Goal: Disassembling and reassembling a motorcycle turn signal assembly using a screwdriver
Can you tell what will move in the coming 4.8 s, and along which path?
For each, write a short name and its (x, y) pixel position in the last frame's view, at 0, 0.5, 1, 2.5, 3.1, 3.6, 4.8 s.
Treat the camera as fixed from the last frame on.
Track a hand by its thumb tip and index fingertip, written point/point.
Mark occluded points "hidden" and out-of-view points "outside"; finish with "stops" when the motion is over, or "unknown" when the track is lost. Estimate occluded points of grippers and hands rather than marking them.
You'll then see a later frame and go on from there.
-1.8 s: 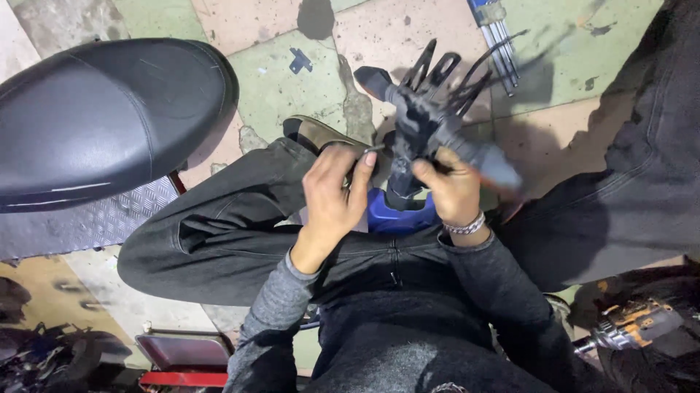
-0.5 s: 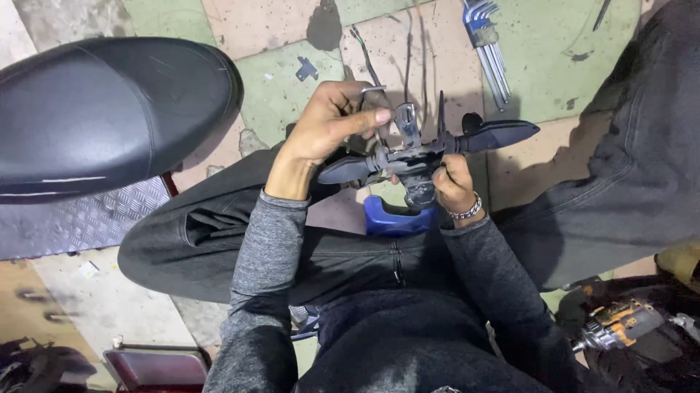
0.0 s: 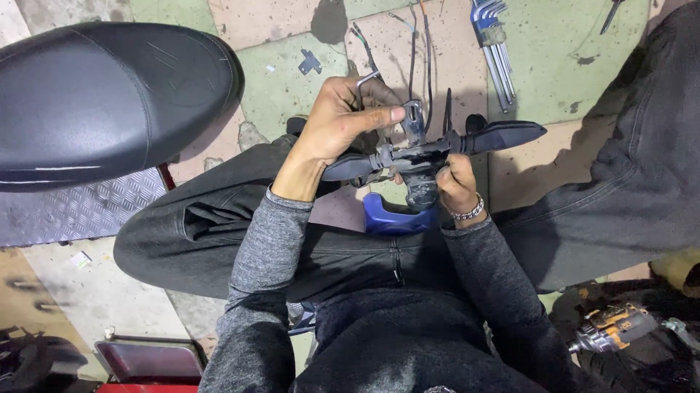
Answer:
black tail bracket with orange turn signals: (419, 158) (419, 154) (435, 113) (442, 134) (436, 118) (409, 128) (459, 109)
silver hex key: (359, 92) (362, 90) hidden (416, 214) hidden hidden hidden
left hand: (401, 116)/(396, 105) (399, 102)/(399, 95) (397, 147)/(393, 152) (412, 166)/(409, 176) (393, 169)/(408, 153) (382, 162)/(386, 153) (416, 158)/(409, 162)
right hand: (442, 168)/(410, 155) (444, 166)/(440, 164) (446, 132)/(438, 113) (423, 163)/(447, 147) (442, 139)/(429, 132) (423, 139)/(414, 147) (471, 126)/(446, 113)

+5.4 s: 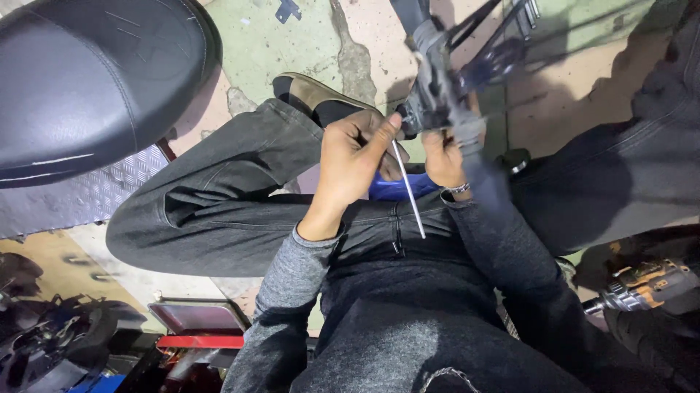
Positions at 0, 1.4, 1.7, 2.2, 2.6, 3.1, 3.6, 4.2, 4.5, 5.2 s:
black tail bracket with orange turn signals: (440, 90) (426, 77) (453, 68) (446, 91) (428, 104) (459, 76) (446, 77) (436, 80) (454, 82) (483, 62)
silver hex key: (406, 183) hidden (391, 179) (414, 184) (389, 185) (394, 201) (391, 196) (386, 189) (384, 185) (341, 158)
left hand: (401, 121)/(396, 153) (390, 127)/(395, 116) (402, 138)/(399, 148) (404, 127)/(409, 156) (394, 122)/(401, 154) (402, 104)/(405, 111) (410, 134)/(411, 122) (411, 135)/(392, 138) (409, 126)/(398, 147) (447, 142)/(411, 131)
right hand: (429, 123)/(462, 89) (439, 96)/(425, 77) (461, 96)/(461, 69) (434, 139)/(435, 121) (416, 146)/(443, 108) (451, 110)/(435, 114) (474, 78)/(441, 69) (469, 80)/(430, 68) (478, 86)/(458, 75) (514, 78)/(460, 57)

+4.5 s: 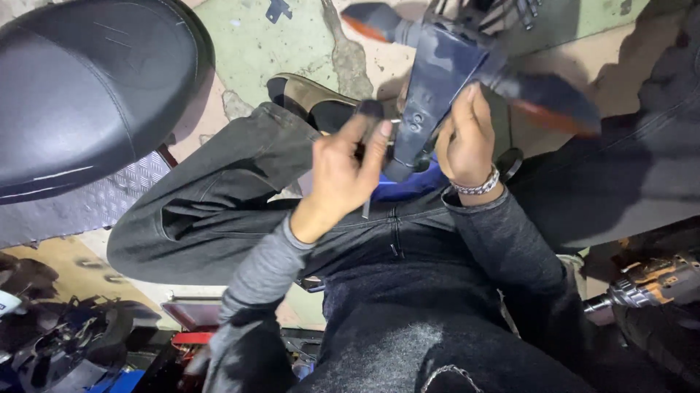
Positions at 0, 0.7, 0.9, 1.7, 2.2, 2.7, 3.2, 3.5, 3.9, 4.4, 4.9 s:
black tail bracket with orange turn signals: (443, 74) (470, 53) (474, 44) (465, 107) (441, 111) (463, 78) (455, 65) (448, 61) (462, 68) (441, 96) (436, 87)
silver hex key: (369, 191) (326, 163) (322, 154) (397, 188) (403, 194) hidden hidden hidden (392, 190) (409, 190) (394, 180)
left hand: (392, 128)/(382, 150) (436, 140)/(398, 130) (435, 140)/(398, 127) (409, 124)/(404, 163) (403, 116)/(402, 148) (409, 112)/(406, 125) (404, 122)/(406, 113) (398, 126)/(406, 116) (404, 122)/(404, 145) (406, 121)/(411, 156) (393, 109)/(402, 143)
right hand: (468, 77)/(447, 66) (506, 68)/(446, 47) (488, 88)/(463, 58) (436, 141)/(447, 103) (441, 149)/(435, 122) (442, 123)/(440, 95) (452, 111)/(440, 95) (451, 101)/(444, 76) (448, 112)/(445, 88) (422, 129)/(438, 90) (413, 124)/(424, 99)

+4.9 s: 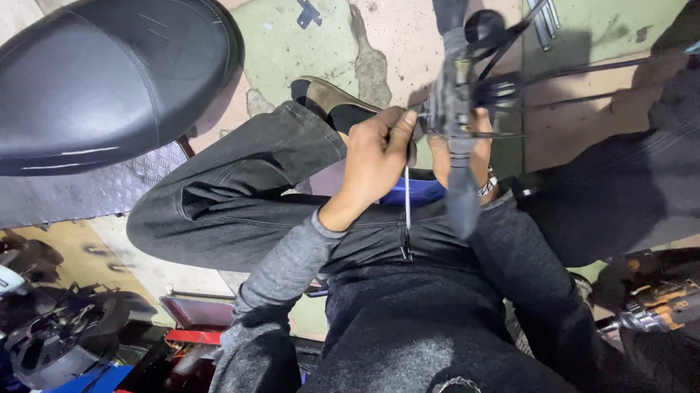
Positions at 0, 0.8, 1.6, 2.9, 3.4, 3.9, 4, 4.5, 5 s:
black tail bracket with orange turn signals: (452, 98) (456, 93) (488, 67) (516, 67) (498, 98) (491, 89) (493, 84) (495, 86) (492, 94)
silver hex key: (407, 180) (405, 207) hidden (455, 114) (425, 203) (411, 208) stops
left hand: (411, 114)/(417, 146) (414, 110)/(417, 135) (436, 105)/(432, 116) (447, 119)/(446, 130) (438, 111)/(435, 143) (439, 119)/(438, 144) (445, 120)/(441, 131) (433, 118)/(432, 132) (427, 114)/(432, 143)
right hand: (428, 131)/(440, 109) (427, 124)/(445, 103) (480, 106)/(461, 114) (513, 104)/(498, 82) (490, 136)/(461, 160) (485, 129)/(464, 147) (481, 124)/(486, 117) (476, 126)/(479, 120) (471, 134)/(470, 132)

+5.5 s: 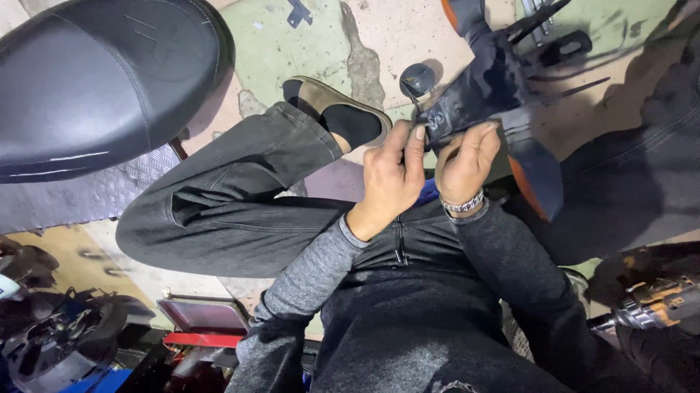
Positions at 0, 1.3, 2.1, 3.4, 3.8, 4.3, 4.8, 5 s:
black tail bracket with orange turn signals: (485, 87) (488, 68) (490, 48) outside outside (528, 9) outside (563, 20)
silver hex key: hidden hidden hidden (448, 130) (449, 134) (453, 137) (488, 135) (484, 145)
left hand: (420, 128)/(422, 142) (440, 122)/(429, 125) (434, 59)/(438, 85) (474, 55)/(473, 75) (477, 57)/(473, 78) (477, 63)/(476, 81) (498, 74)/(504, 101) (508, 87)/(503, 110)
right hand: (485, 126)/(466, 129) (517, 97)/(482, 74) (520, 52)/(513, 25) (555, 29)/outside (557, 35)/(531, 1) (549, 40)/(527, 8) (594, 43)/(557, 75) (548, 71)/(528, 85)

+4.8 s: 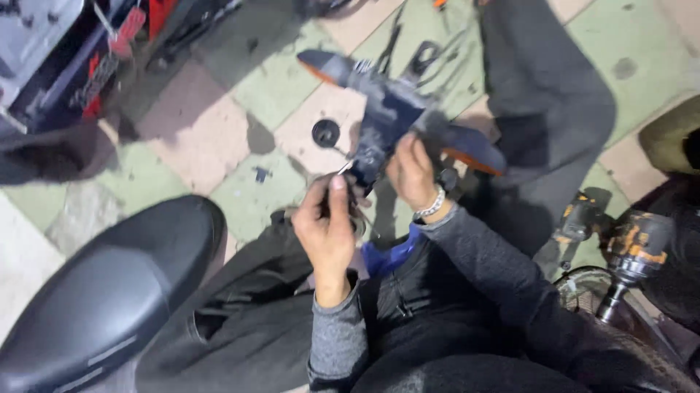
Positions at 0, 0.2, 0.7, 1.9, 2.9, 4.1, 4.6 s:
black tail bracket with orange turn signals: (388, 120) (391, 132) (386, 157) (375, 149) (360, 144) (353, 191) (355, 191)
silver hex key: (359, 207) (364, 214) (376, 228) (363, 261) (369, 243) hidden hidden
small black T-shaped plate: (261, 175) (261, 175) (261, 175) (261, 175) (261, 175) (253, 207) (203, 182)
left hand: (340, 177)/(355, 187) (348, 180)/(359, 191) (351, 186)/(362, 206) (323, 190)/(334, 197) (323, 191)/(332, 190) (267, 211)/(247, 205) (217, 167)/(213, 159)
right hand: (409, 135)/(405, 157) (403, 158)/(400, 170) (389, 187)/(384, 178) (367, 193)/(369, 176) (365, 156)/(366, 167) (354, 180)/(375, 195) (355, 191)/(366, 194)

